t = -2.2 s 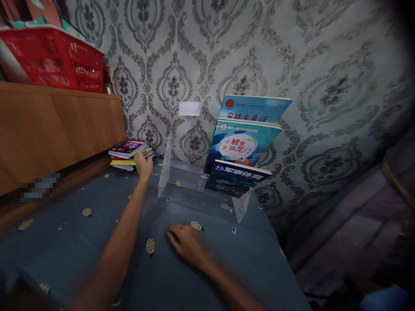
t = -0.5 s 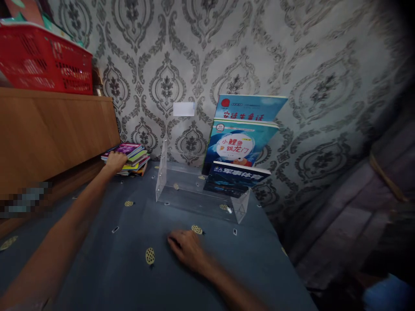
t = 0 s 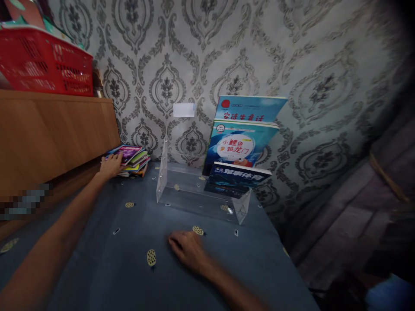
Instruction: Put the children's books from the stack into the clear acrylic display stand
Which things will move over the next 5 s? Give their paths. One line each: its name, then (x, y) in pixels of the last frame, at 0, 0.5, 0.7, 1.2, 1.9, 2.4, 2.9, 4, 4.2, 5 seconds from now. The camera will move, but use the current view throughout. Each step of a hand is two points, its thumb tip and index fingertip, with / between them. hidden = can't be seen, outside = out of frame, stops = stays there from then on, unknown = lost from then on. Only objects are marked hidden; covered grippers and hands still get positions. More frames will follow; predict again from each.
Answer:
pink and purple children's book: (124, 153) (125, 157) (126, 161) (132, 192) (131, 196) (131, 206) (131, 214) (144, 246) (160, 254) (204, 258)
left hand: (125, 163)/(123, 154) (123, 169)/(125, 168) (124, 175)/(126, 172) (133, 191)/(130, 191) (136, 190)/(135, 183) (136, 199)/(136, 191) (137, 202)/(135, 194) (151, 223)/(150, 211) (164, 228)/(163, 215) (198, 235)/(201, 225)
right hand: (171, 240)/(171, 246) (171, 241)/(172, 247) (171, 240)/(172, 247) (171, 240)/(171, 247) (170, 240)/(170, 247) (169, 241)/(169, 246) (169, 241)/(168, 245) (191, 244)/(188, 250) (195, 243)/(189, 239) (214, 236)/(210, 227)

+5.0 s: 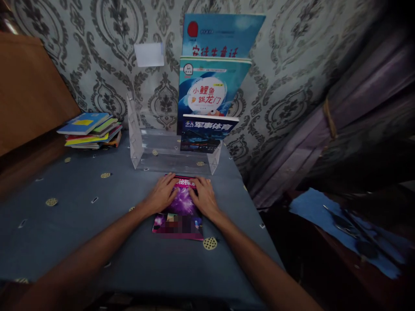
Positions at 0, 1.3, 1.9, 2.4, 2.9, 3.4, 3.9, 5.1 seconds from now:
pink and purple children's book: (180, 204) (172, 204) (161, 206) (157, 201) (157, 196) (158, 201) stops
left hand: (176, 189)/(179, 181) (174, 187)/(178, 180) (163, 186)/(169, 181) (167, 187)/(173, 182) (184, 201)/(182, 189) (183, 203)/(181, 185) (183, 201)/(182, 185) (182, 200)/(187, 192)
right hand: (190, 187)/(188, 181) (190, 186)/(188, 183) (190, 187)/(188, 192) (186, 190)/(184, 193) (183, 192)/(176, 187) (185, 192)/(178, 184) (188, 194)/(181, 191) (188, 194)/(181, 192)

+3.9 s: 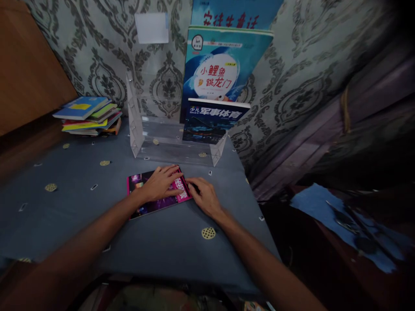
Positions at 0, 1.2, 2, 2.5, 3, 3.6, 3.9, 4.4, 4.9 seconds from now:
pink and purple children's book: (158, 190) (158, 189) (158, 189) (158, 188) (158, 188) (159, 190) (157, 190) (163, 192) (166, 185)
left hand: (183, 192)/(182, 175) (182, 190)/(188, 182) (184, 192)/(188, 188) (184, 195)/(189, 191) (185, 198)/(188, 194) (182, 199)/(188, 196) (175, 186)/(178, 177) (166, 174)/(162, 171) (165, 166)/(162, 166)
right hand: (189, 185)/(182, 182) (189, 185)/(182, 183) (191, 184)/(183, 181) (191, 183)/(184, 180) (191, 184)/(184, 181) (191, 185)/(183, 181) (186, 189)/(179, 185) (189, 185)/(183, 175) (188, 177)/(183, 169)

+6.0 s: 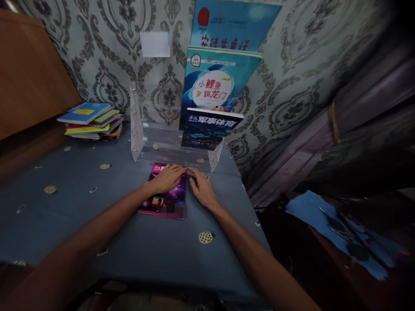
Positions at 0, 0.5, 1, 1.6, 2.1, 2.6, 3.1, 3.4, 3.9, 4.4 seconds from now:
left hand: (179, 178)/(186, 174) (180, 177)/(185, 175) (180, 178)/(187, 174) (179, 181)/(187, 177) (180, 181)/(186, 179) (175, 190)/(182, 189) (176, 193)/(185, 191) (174, 194)/(184, 195) (180, 199)/(184, 198) (179, 201)/(185, 201)
right hand: (191, 179)/(186, 168) (189, 181)/(184, 169) (189, 181)/(184, 171) (189, 181)/(183, 173) (192, 186)/(179, 183) (192, 185)/(180, 184) (192, 185)/(179, 183) (192, 185)/(179, 183) (191, 191)/(179, 187) (192, 191)/(179, 187)

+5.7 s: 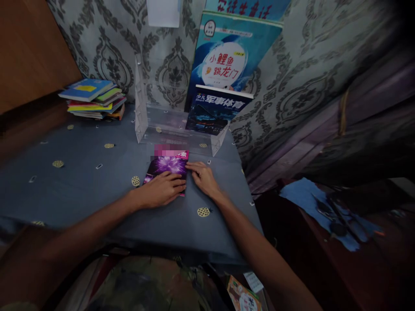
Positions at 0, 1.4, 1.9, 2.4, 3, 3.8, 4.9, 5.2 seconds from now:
left hand: (179, 194)/(187, 189) (166, 206)/(175, 196) (151, 202)/(159, 192) (149, 192)/(154, 189) (155, 171)/(158, 163) (167, 157)/(169, 152) (183, 179)/(185, 167) (180, 174)/(182, 172)
right hand: (193, 172)/(181, 167) (191, 202)/(178, 196) (192, 201)/(177, 196) (188, 200)/(178, 196) (184, 172)/(179, 166) (185, 161)/(181, 155) (192, 164)/(186, 158) (195, 161)/(193, 154)

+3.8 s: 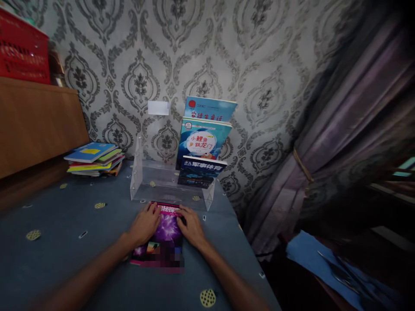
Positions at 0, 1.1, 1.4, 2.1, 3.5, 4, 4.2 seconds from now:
pink and purple children's book: (161, 234) (154, 241) (153, 237) (155, 240) (178, 209) (178, 214) (177, 214)
left hand: (159, 215)/(162, 208) (176, 245)/(178, 227) (174, 238)/(175, 234) (170, 226)/(178, 223) (159, 185)/(168, 191) (159, 193)/(168, 202) (164, 196)/(169, 202)
right hand: (178, 219)/(174, 211) (185, 223)/(179, 216) (188, 220)/(185, 211) (184, 212)/(178, 216) (201, 198)/(194, 195) (204, 215)/(193, 214) (201, 216)/(192, 213)

